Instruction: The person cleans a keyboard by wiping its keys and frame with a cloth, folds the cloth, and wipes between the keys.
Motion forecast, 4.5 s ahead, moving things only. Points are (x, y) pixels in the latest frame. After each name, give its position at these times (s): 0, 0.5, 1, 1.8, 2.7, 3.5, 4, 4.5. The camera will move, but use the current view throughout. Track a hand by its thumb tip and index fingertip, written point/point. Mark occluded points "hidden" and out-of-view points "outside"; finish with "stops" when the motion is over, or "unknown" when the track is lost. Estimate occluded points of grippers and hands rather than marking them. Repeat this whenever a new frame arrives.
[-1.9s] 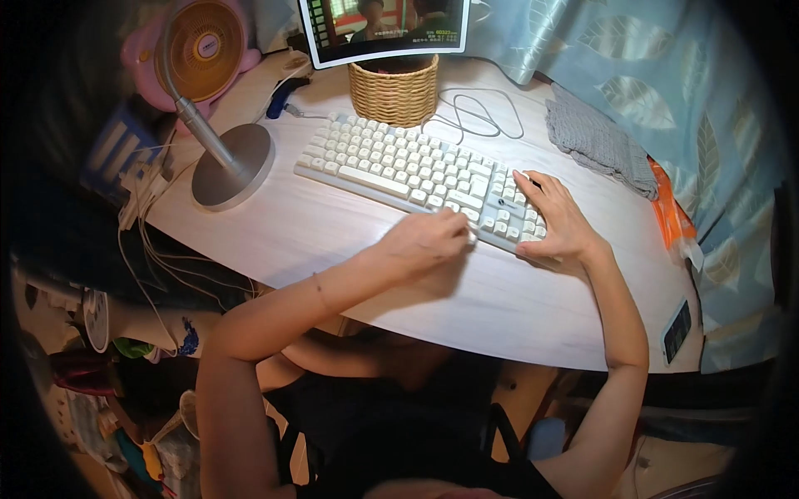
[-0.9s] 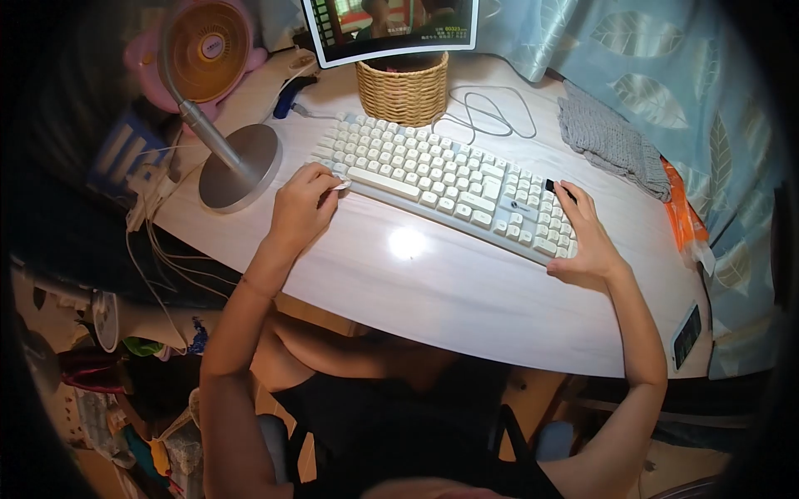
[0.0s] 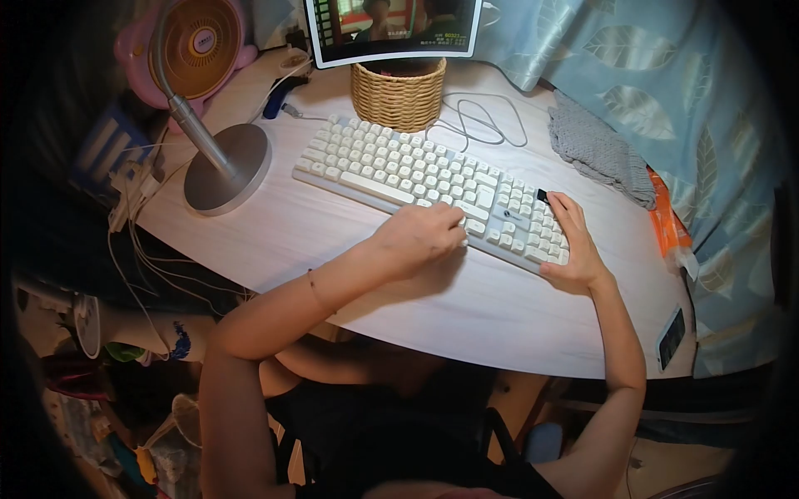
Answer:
white and grey keyboard: (434, 182) (434, 182) (434, 182) (434, 182) (434, 182) (434, 182) (442, 189) (509, 208)
small folded white cloth: (463, 230) (347, 196) (429, 225) (422, 218) (412, 218) (379, 205) (292, 164) (377, 235)
left hand: (447, 242)/(447, 236) (337, 187)/(333, 189) (413, 228)/(413, 226) (416, 224)/(408, 222) (408, 227)/(407, 222) (374, 213)/(376, 207) (292, 165)/(291, 160) (365, 240)/(374, 229)
right hand: (539, 270)/(550, 194) (541, 269)/(549, 196) (541, 270)/(549, 195) (543, 268)/(551, 196) (545, 268)/(550, 195) (545, 270)/(551, 196) (548, 269)/(552, 195) (526, 258)/(539, 189)

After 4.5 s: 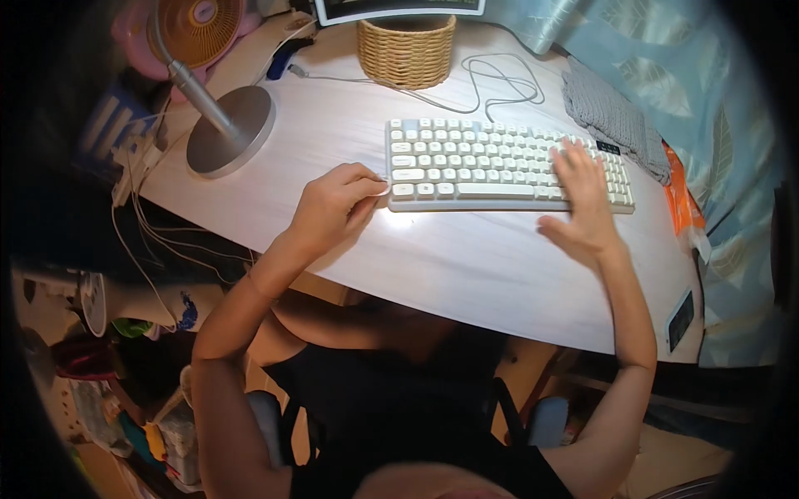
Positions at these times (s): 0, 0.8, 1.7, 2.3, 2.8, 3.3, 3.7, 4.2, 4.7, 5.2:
white and grey keyboard: (522, 167) (511, 163) (511, 163) (511, 163) (512, 163) (478, 156) (471, 156) stops
small folded white cloth: (383, 190) (385, 124) (381, 168) (391, 175) (409, 130) (373, 116) (411, 130) (417, 120) (415, 119) (379, 111)
left hand: (371, 194)/(381, 183) (377, 130)/(384, 125) (370, 166)/(379, 164) (379, 172)/(389, 168) (398, 131)/(406, 126) (364, 115)/(367, 110) (404, 130)/(408, 127) (404, 127)/(404, 125) (400, 123)/(403, 122) (365, 115)/(368, 113)
right hand: (539, 220)/(553, 149) (477, 216)/(466, 122) unknown

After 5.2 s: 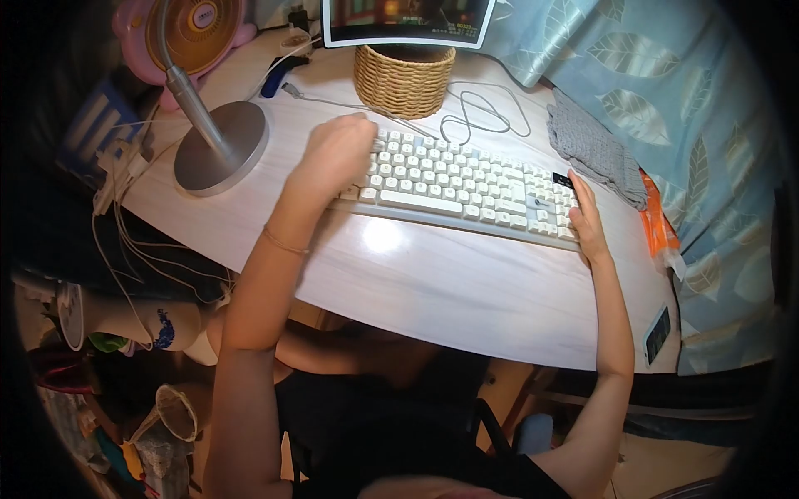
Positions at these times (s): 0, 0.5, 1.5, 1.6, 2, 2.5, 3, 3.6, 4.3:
small folded white cloth: (376, 140) (431, 155) (425, 150) (447, 162) (391, 146) (385, 146) (495, 170) (508, 173) (373, 152)
left hand: (362, 144)/(364, 141) (419, 159)/(424, 157) (414, 157)/(416, 153) (434, 165)/(435, 163) (382, 148)/(380, 146) (381, 147)/(379, 145) (482, 166)/(484, 166) (492, 173)/(495, 172) (368, 153)/(368, 148)
right hand: (571, 207)/(570, 173) (571, 208)/(570, 172) (568, 210)/(569, 173) (567, 209)/(569, 173) (567, 210)/(569, 173) (566, 208)/(568, 172) (564, 209)/(569, 172) (562, 210)/(569, 173) (553, 226)/(568, 172)

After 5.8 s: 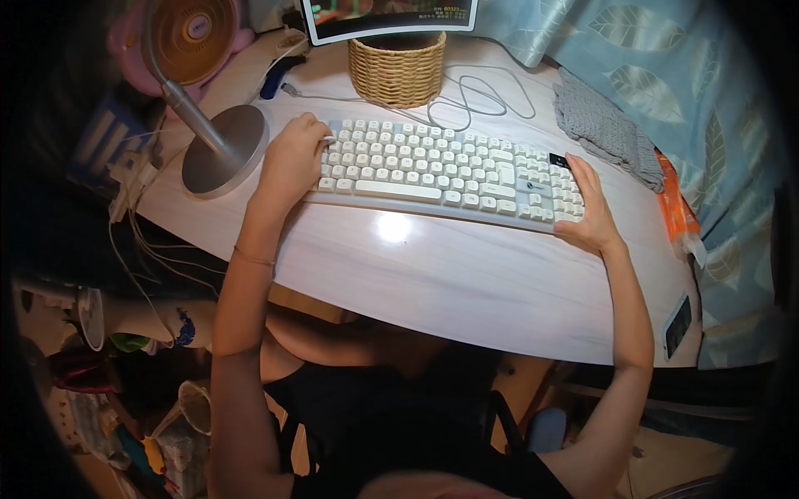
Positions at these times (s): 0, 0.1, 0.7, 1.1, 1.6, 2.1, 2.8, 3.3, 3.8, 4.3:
small folded white cloth: (328, 138) (334, 138) (454, 148) (499, 165) (490, 164) (451, 151) (390, 125) (511, 149) (501, 149) (468, 143)
left hand: (321, 138)/(324, 132) (324, 138)/(328, 133) (434, 149)/(440, 145) (482, 155)/(488, 153) (480, 157)/(482, 153) (437, 146)/(442, 145) (380, 125)/(379, 117) (506, 148)/(503, 140) (478, 146)/(481, 144) (448, 139)/(448, 136)

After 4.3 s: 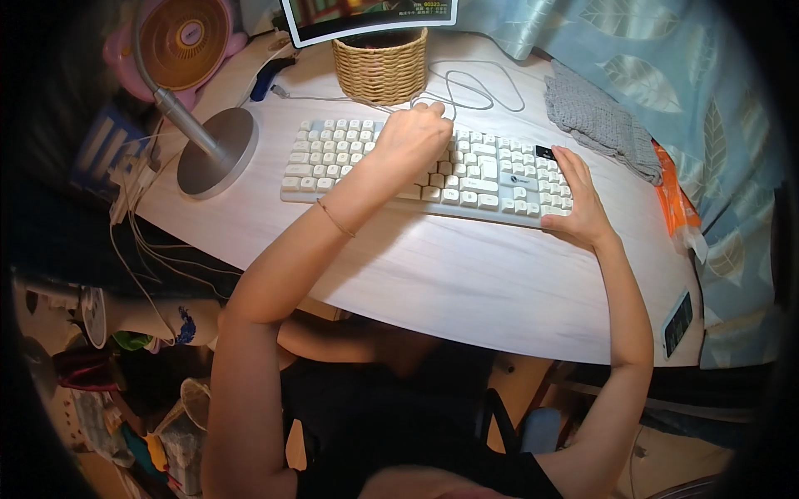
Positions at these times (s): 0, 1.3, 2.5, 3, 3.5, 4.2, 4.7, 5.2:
small folded white cloth: (451, 137) (318, 131) (353, 155) (420, 156) (478, 163) (413, 160) (340, 154) (306, 156)
left hand: (430, 134)/(431, 131) (308, 130)/(310, 126) (340, 157)/(342, 157) (408, 159)/(407, 155) (460, 163)/(463, 160) (403, 156)/(404, 153) (331, 154)/(331, 150) (297, 156)/(298, 149)

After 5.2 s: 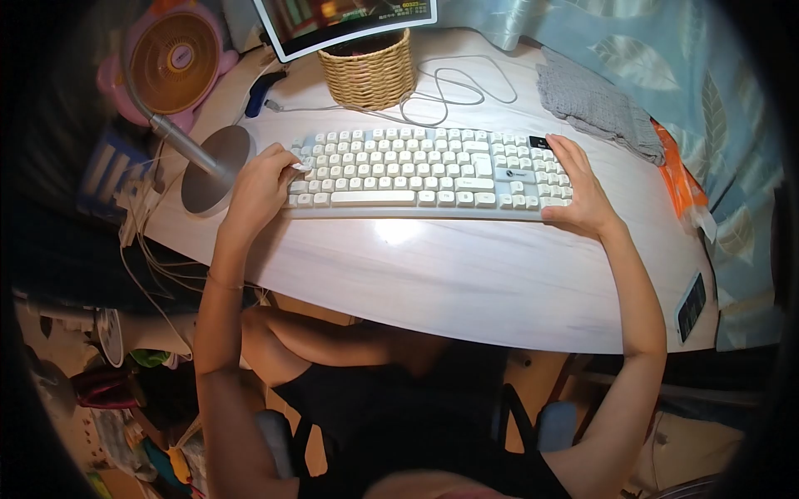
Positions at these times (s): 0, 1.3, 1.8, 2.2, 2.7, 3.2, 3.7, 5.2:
small folded white cloth: (302, 167) (378, 172) (328, 175) (298, 177) (392, 175) (429, 188) (352, 192) (272, 176)
left hand: (293, 168)/(294, 162) (362, 172)/(362, 170) (317, 176)/(318, 170) (292, 178)/(292, 173) (372, 173)/(375, 169) (408, 192)/(417, 184) (338, 192)/(344, 186) (265, 179)/(265, 173)

